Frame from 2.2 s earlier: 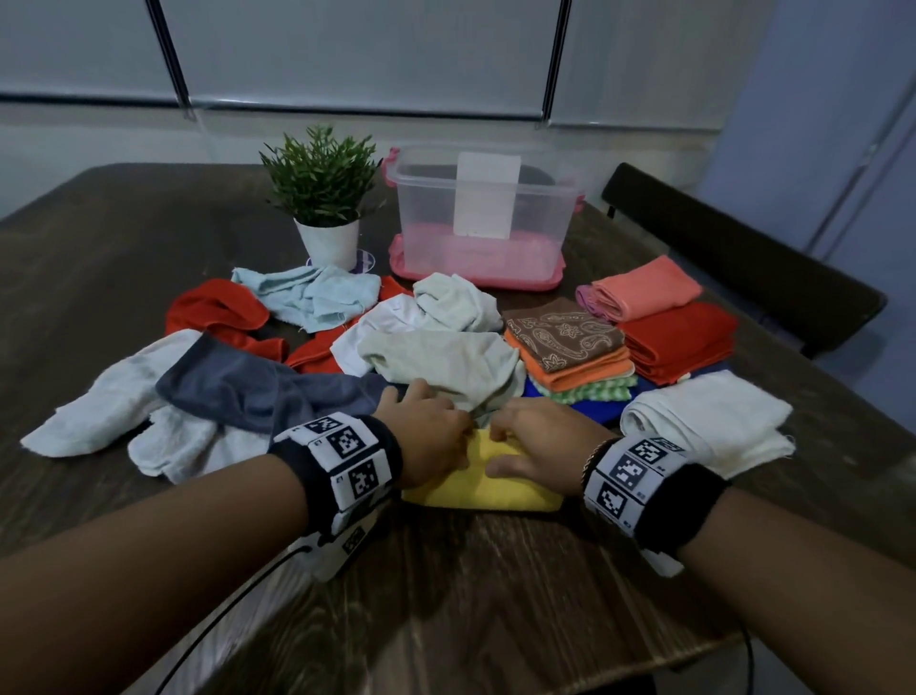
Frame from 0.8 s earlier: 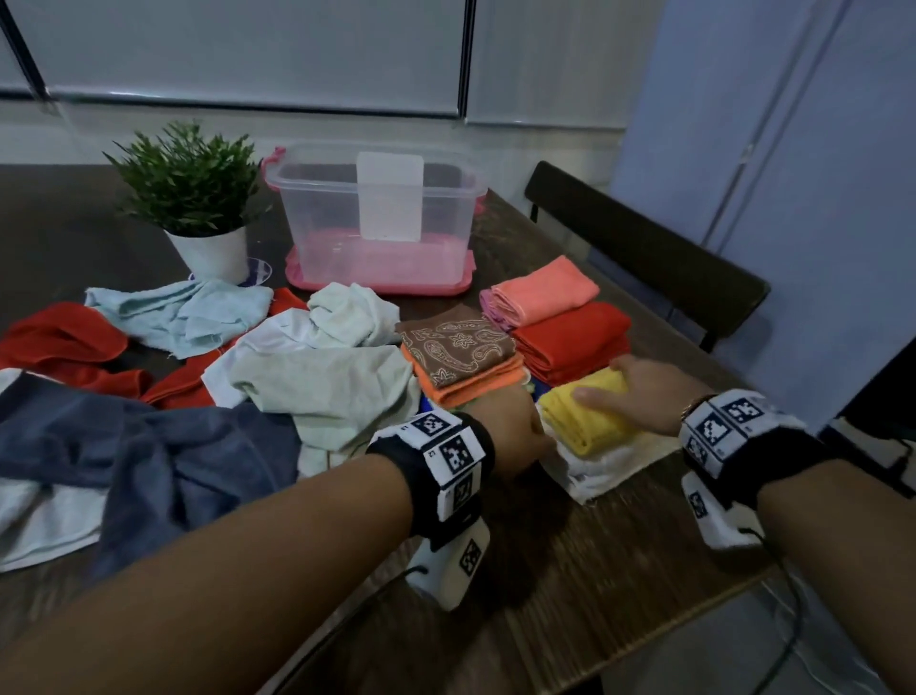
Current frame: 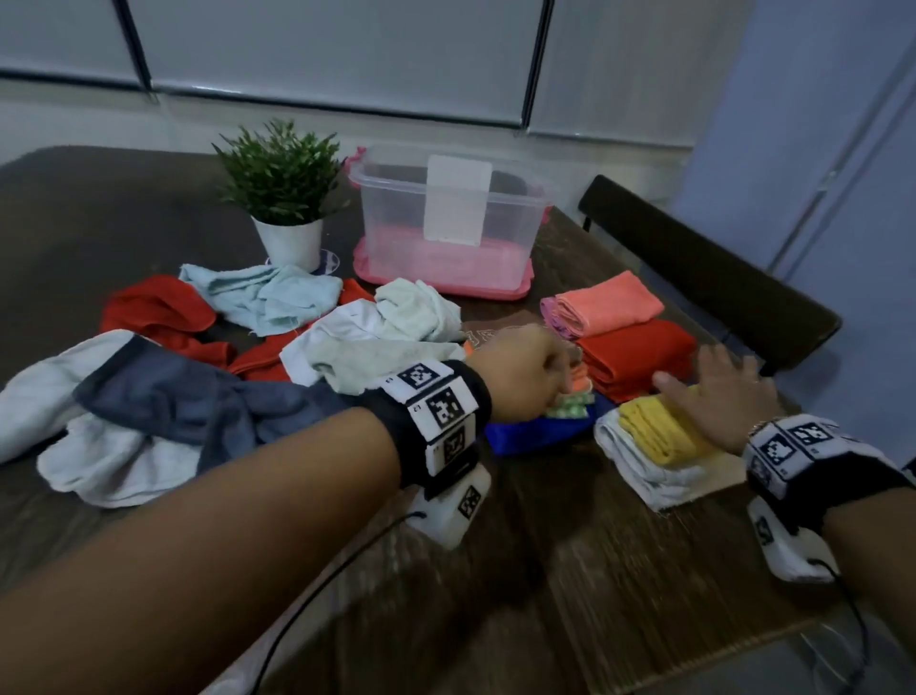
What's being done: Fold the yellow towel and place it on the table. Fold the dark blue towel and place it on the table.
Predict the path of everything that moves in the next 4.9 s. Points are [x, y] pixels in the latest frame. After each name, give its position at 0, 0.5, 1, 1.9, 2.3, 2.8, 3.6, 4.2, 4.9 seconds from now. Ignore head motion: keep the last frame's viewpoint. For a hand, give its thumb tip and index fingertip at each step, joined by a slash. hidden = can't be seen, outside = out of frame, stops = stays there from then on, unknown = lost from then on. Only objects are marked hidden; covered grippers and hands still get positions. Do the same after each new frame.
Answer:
dark blue towel: [215, 406] [215, 406] [275, 421] [349, 355] [382, 316] [367, 267] [374, 446] [381, 441] [360, 349]
left hand: [548, 370]/[565, 390] [268, 341]/[266, 327] [276, 349]/[268, 353] [352, 275]/[347, 263] [251, 145]/[274, 146] [156, 75]/[166, 64] [241, 460]/[253, 453] [282, 388]/[276, 384] [303, 193]/[300, 183]
right hand: [654, 371]/[700, 354] [431, 416]/[430, 408] [362, 411]/[362, 390] [390, 274]/[397, 263] [464, 214]/[465, 219] [523, 130]/[529, 127] [493, 464]/[485, 455] [422, 391]/[428, 382] [379, 206]/[389, 179]

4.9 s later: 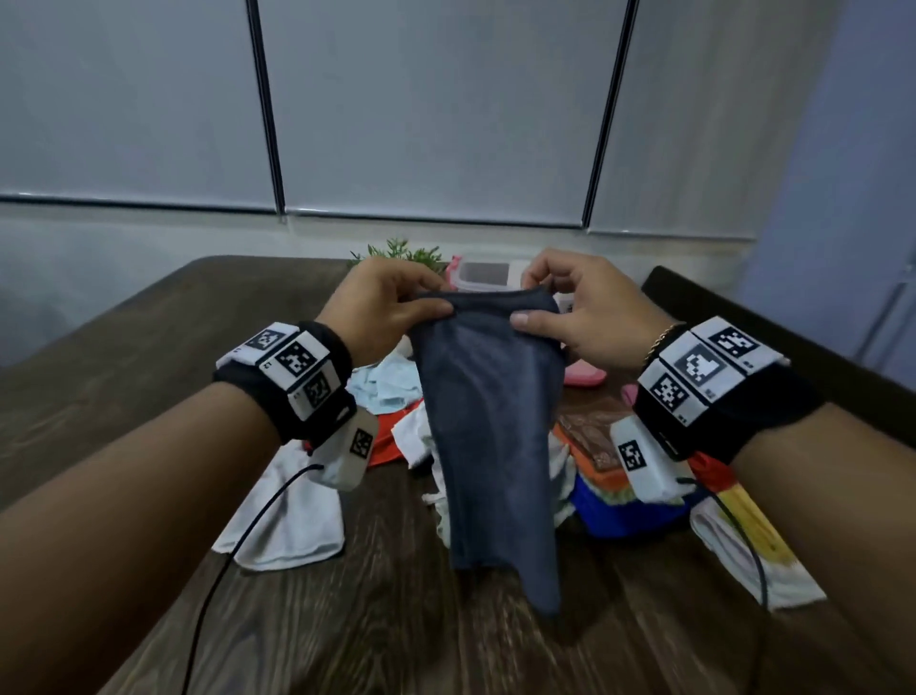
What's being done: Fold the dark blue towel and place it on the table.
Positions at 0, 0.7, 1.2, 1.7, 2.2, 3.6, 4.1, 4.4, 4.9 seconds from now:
dark blue towel: [494, 430] [508, 345] [509, 342] [511, 275] [515, 558] [550, 517] [537, 610] [529, 602] [545, 634]
left hand: [450, 308]/[452, 301] [459, 216]/[463, 210] [460, 214]/[473, 190] [455, 191]/[476, 190] [460, 558]/[473, 557] [527, 518]/[519, 505] [503, 564]/[500, 560] [497, 570]/[493, 551] [500, 628]/[492, 601]
right hand: [513, 319]/[525, 301] [571, 235]/[593, 220] [590, 223]/[594, 209] [599, 220]/[604, 203] [578, 578]/[557, 591] [565, 532]/[572, 518] [564, 570]/[556, 553] [547, 569]/[559, 548] [545, 584]/[554, 567]

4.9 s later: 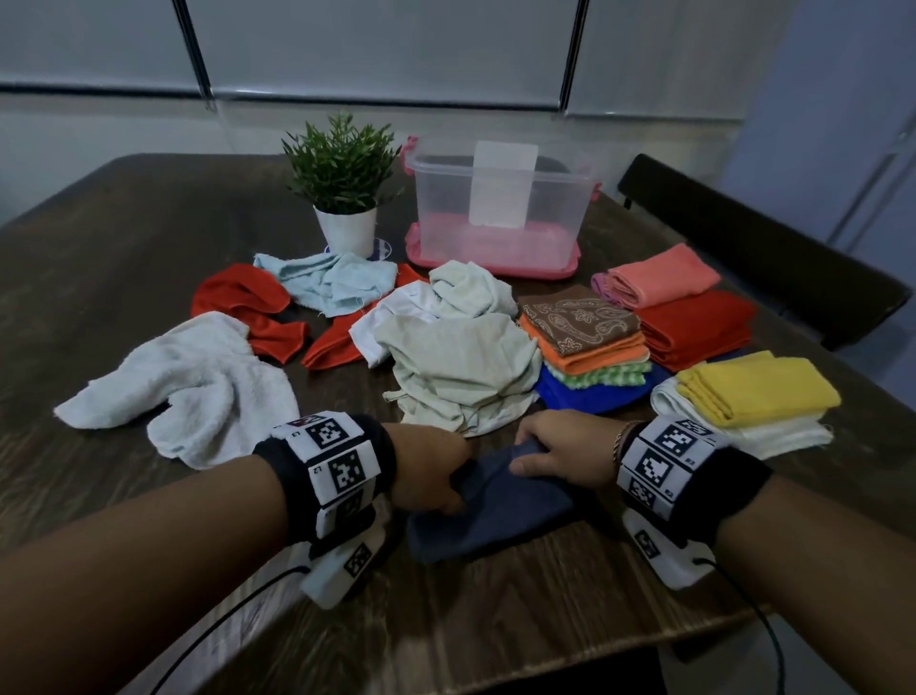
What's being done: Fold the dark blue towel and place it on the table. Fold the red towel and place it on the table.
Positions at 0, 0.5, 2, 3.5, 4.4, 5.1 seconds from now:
dark blue towel: [498, 504] [619, 310] [669, 315] [693, 307] stops
red towel: [336, 341] [336, 341] [336, 341] [336, 228] [433, 165] [478, 378]
left hand: [461, 505]/[454, 483] [563, 317]/[558, 289] [626, 322]/[601, 316] [341, 113]/[357, 112] [377, 16]/[375, 28] [434, 269]/[432, 262]
right hand: [506, 465]/[516, 449] [648, 290]/[670, 270] [657, 332]/[668, 305] [418, 215]/[401, 214] [526, 55]/[511, 55] [539, 288]/[534, 277]

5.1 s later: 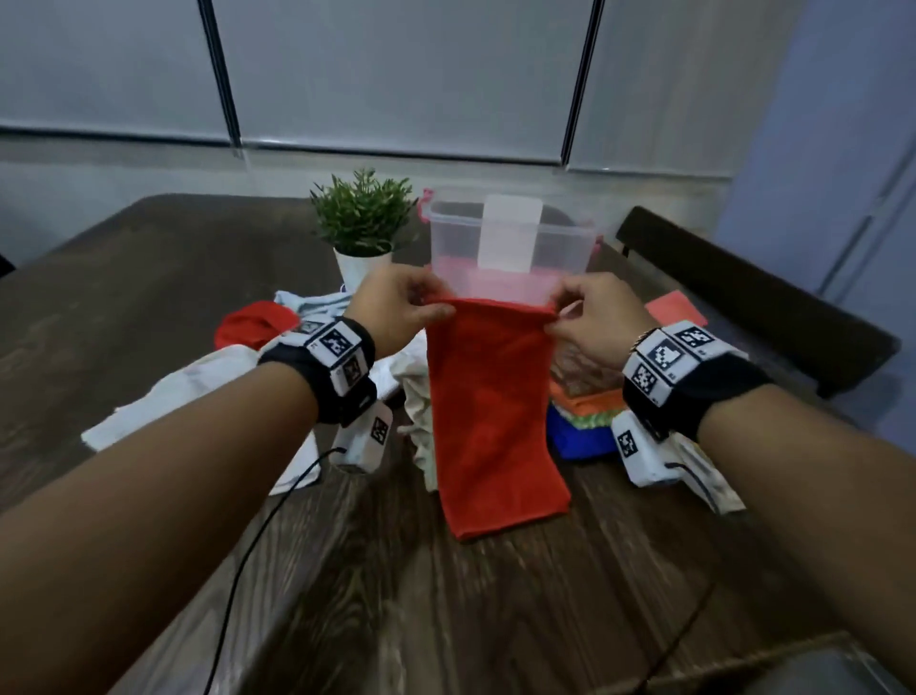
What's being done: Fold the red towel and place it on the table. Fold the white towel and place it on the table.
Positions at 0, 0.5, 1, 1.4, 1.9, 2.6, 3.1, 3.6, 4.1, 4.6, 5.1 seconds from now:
red towel: [494, 416] [509, 461] [492, 463] [488, 486] [493, 500] [607, 326] [693, 335] [668, 350] [671, 356] [666, 340] [713, 331]
left hand: [452, 312]/[450, 305] [470, 520]/[477, 494] [462, 409]/[454, 399] [440, 470]/[456, 450] [469, 511]/[469, 472] [569, 338]/[566, 312] [673, 327]/[661, 320] [634, 325]/[634, 318] [630, 328]/[653, 320] [560, 271]/[581, 286] [451, 337]/[464, 314]
right hand: [549, 332]/[545, 323] [583, 483]/[561, 483] [509, 438]/[489, 392] [530, 483]/[527, 457] [517, 514]/[508, 468] [641, 311]/[647, 282] [705, 302]/[720, 318] [654, 356]/[685, 361] [660, 358]/[677, 343] [656, 309]/[667, 290] [485, 455]/[469, 395]

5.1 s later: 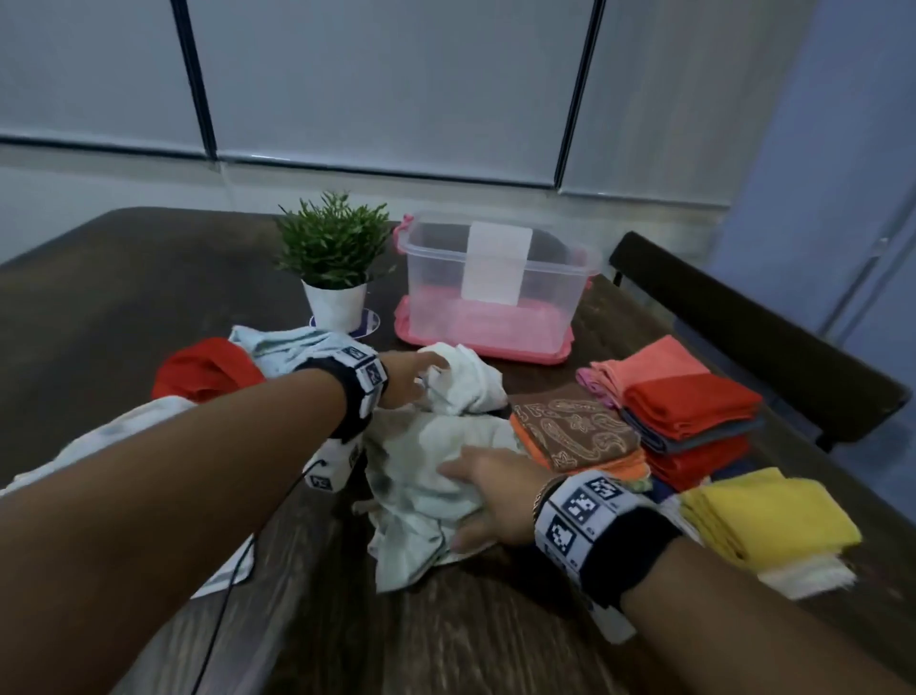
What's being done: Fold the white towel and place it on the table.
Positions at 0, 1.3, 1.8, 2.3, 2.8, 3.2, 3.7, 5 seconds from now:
white frayed towel: [461, 380] [465, 341] [505, 391] [396, 473] [446, 387] [454, 391] [464, 496] [470, 488]
left hand: [424, 389]/[441, 361] [471, 311]/[471, 297] [393, 282]/[410, 266] [449, 269]/[458, 282] [411, 203]/[413, 222] [387, 214]/[384, 246] [377, 355]/[377, 360] [439, 359]/[428, 327]
right hand: [454, 545]/[440, 464] [486, 311]/[520, 284] [548, 285]/[600, 297] [451, 369]/[476, 307] [482, 338]/[514, 292] [606, 293]/[598, 278] [582, 394]/[589, 393] [514, 358]/[468, 308]

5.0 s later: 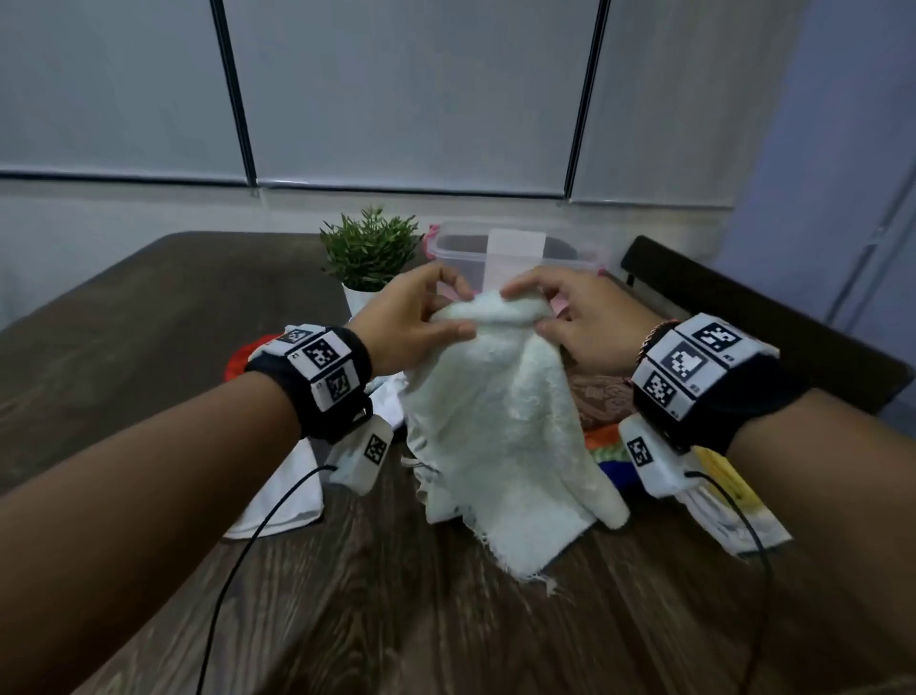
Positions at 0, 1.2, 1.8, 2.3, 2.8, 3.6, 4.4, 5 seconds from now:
white frayed towel: [504, 423] [486, 388] [482, 363] [477, 237] [504, 488] [496, 473] [520, 545] [506, 509]
left hand: [474, 329]/[465, 304] [478, 294]/[468, 261] [464, 249]/[448, 229] [438, 119]/[441, 114] [471, 521]/[468, 504] [486, 516]/[473, 485] [506, 623]/[475, 575] [494, 479]/[486, 461]
right hand: [535, 326]/[497, 286] [558, 270]/[543, 264] [578, 224]/[573, 220] [597, 126]/[579, 110] [566, 477]/[556, 498] [522, 528]/[519, 490] [544, 546]/[560, 537] [536, 490]/[542, 482]

